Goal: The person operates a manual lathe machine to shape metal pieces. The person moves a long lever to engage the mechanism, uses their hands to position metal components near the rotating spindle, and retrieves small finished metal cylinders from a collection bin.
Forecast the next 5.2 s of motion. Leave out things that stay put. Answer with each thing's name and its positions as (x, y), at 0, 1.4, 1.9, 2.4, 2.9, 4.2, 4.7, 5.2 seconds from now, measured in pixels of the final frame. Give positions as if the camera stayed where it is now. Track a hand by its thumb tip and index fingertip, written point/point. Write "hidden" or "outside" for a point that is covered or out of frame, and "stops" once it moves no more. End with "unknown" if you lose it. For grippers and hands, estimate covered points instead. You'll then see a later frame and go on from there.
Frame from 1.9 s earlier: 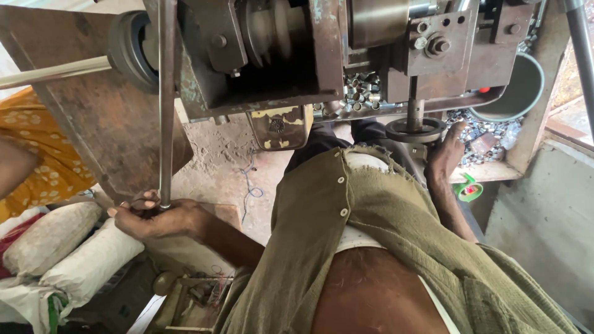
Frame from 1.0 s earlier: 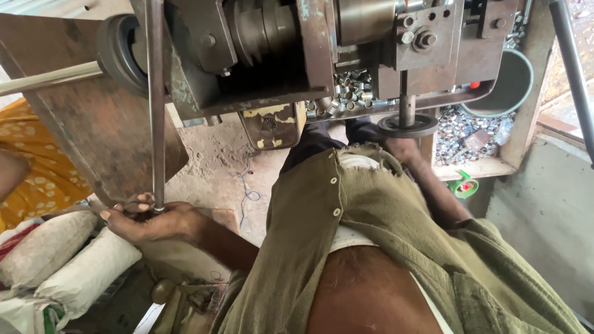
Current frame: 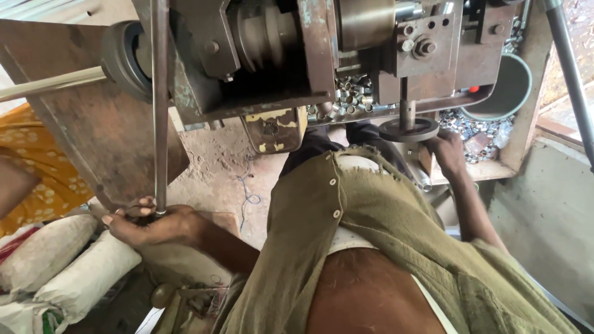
left hand: (107, 221)/(111, 203) (116, 222)/(120, 206) (159, 203)/(137, 223) (109, 222)/(124, 213) (115, 223)/(124, 211) (120, 226)/(114, 210) (113, 224)/(128, 208) (126, 217)/(117, 198)
right hand: (419, 140)/(412, 142) (381, 134)/(382, 137) (397, 135)/(393, 132) (425, 138)/(420, 136) (457, 125)/(423, 131) (382, 140)/(376, 136) (393, 145)/(386, 144) (396, 131)/(391, 128)

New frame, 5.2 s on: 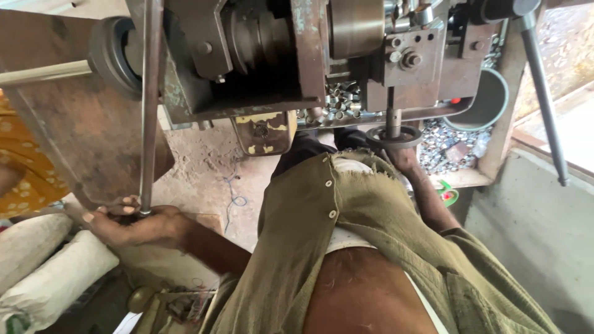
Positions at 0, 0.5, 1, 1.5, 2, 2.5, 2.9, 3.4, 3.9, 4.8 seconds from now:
long steel lever: (150, 102) (161, 105) (176, 87) (189, 96) (192, 113) (190, 101) (188, 93) (183, 89) (182, 94) (195, 130)
round metal handwheel: (394, 136) (385, 136) (381, 129) (380, 138) stops
left hand: (106, 223)/(96, 203) (152, 209)/(129, 212) (183, 180)/(180, 170) (200, 170)/(191, 158) (203, 176)/(194, 166) (202, 175)/(193, 165) (202, 175)/(192, 165) (199, 178)/(193, 170) (198, 179)/(192, 171) (207, 186)/(201, 181)
right hand: (381, 138)/(376, 136) (389, 141)/(387, 136) (395, 142)/(396, 138) (412, 62)/outside (431, 5)/outside (394, 10)/outside (396, 9)/outside outside outside (457, 36)/(450, 15)

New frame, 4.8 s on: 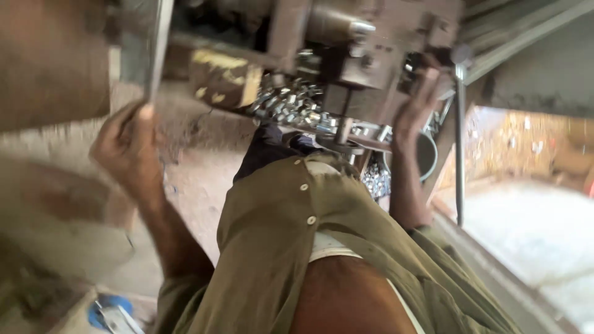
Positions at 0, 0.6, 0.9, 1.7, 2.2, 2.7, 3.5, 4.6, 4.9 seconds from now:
long steel lever: (161, 37) (177, 121) (208, 103) (257, 55) (269, 47) (271, 48) (267, 50) (271, 46) (276, 46)
left hand: (146, 109)/(139, 102) (192, 122)/(172, 110) (229, 128)/(190, 98) (293, 152)/(235, 94) (304, 156)/(253, 94) (302, 166)/(258, 99) (298, 161)/(253, 98) (294, 163)/(257, 99) (301, 168)/(260, 101)
right hand: (432, 75)/(429, 59) (475, 70)/(488, 76) (483, 75)/(484, 80) (502, 67)/(506, 81) (502, 64)/(507, 78) (500, 59)/(506, 74) (509, 54)/(521, 66) (514, 54)/(525, 66) (514, 56)/(522, 67)

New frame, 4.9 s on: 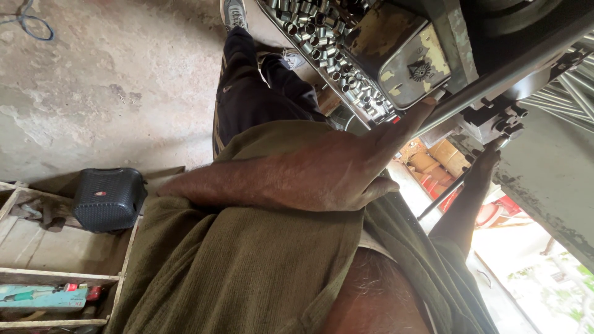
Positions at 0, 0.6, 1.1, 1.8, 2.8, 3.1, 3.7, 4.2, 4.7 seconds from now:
long steel lever: (509, 71) (509, 73) (506, 72) (516, 69) (515, 60) (518, 68) (458, 79) (477, 46) outside
left hand: (392, 198)/(417, 107) (391, 198)/(416, 106) (390, 199)/(413, 107) (390, 201)/(416, 103) (391, 199)/(414, 101) (383, 199)/(411, 106) (358, 183)/(389, 89) (367, 130)/(392, 85) (345, 86)/(351, 36)
right hand: (502, 138)/(490, 142) (506, 139)/(496, 144) (506, 137)/(499, 143) (513, 138)/(498, 143) (510, 133)/(494, 140) (513, 137)/(498, 142) (492, 159)/(473, 160) (473, 169)/(455, 162) (491, 181)/(473, 161)

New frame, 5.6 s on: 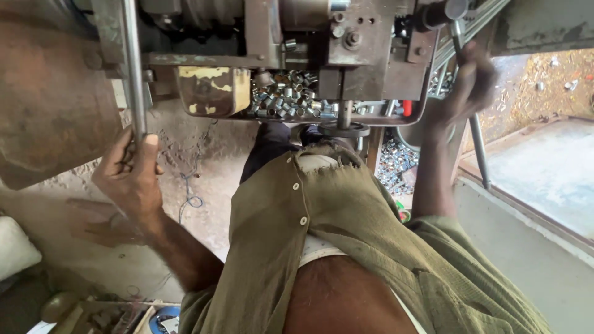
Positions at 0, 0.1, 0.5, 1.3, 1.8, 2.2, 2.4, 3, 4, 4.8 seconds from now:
long steel lever: (133, 51) (132, 50) (131, 37) (133, 37) (132, 38) (124, 50) (116, 63) (94, 72) (80, 57) (73, 49)
round metal handwheel: (344, 129) (344, 129) (344, 129) (344, 129) (344, 129) (344, 129) (325, 136) (334, 129) (334, 139) (334, 140)
left hand: (153, 137)/(133, 121) (151, 136)/(132, 120) (149, 136)/(130, 118) (150, 145)/(132, 127) (149, 144)/(131, 126) (107, 137)/(101, 130) (81, 147)/(87, 147) (13, 178)/(40, 156) outside outside
right hand: (469, 67)/(465, 55) (383, 98)/(385, 86) (294, 88)/(285, 63) (292, 34)/(291, 17) (283, 38)/(284, 32) (278, 114)/(284, 104) (303, 143)/(300, 134) (353, 177)/(356, 176) (311, 138)/(312, 127) (304, 138)/(303, 123)

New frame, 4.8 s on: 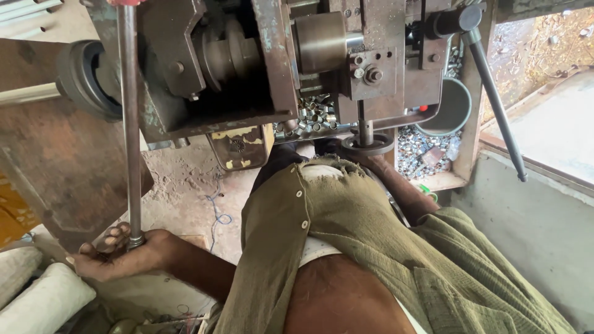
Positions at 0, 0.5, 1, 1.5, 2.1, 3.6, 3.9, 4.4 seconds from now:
long steel lever: (131, 121) (125, 122) (122, 124) (118, 117) (118, 119) stops
left hand: (73, 261)/(89, 242) (63, 269)/(77, 246) (56, 265)/(75, 247) (53, 256)/(64, 239) (51, 254)/(71, 240) (43, 258)/(68, 243) stops
right hand: (337, 148)/(333, 134) (336, 146)/(331, 136) (345, 164)/(339, 156) (353, 152)/(346, 144) (353, 156)/(348, 152) (408, 135)/(389, 156) (382, 142)/(373, 157) (374, 159)/(365, 160)

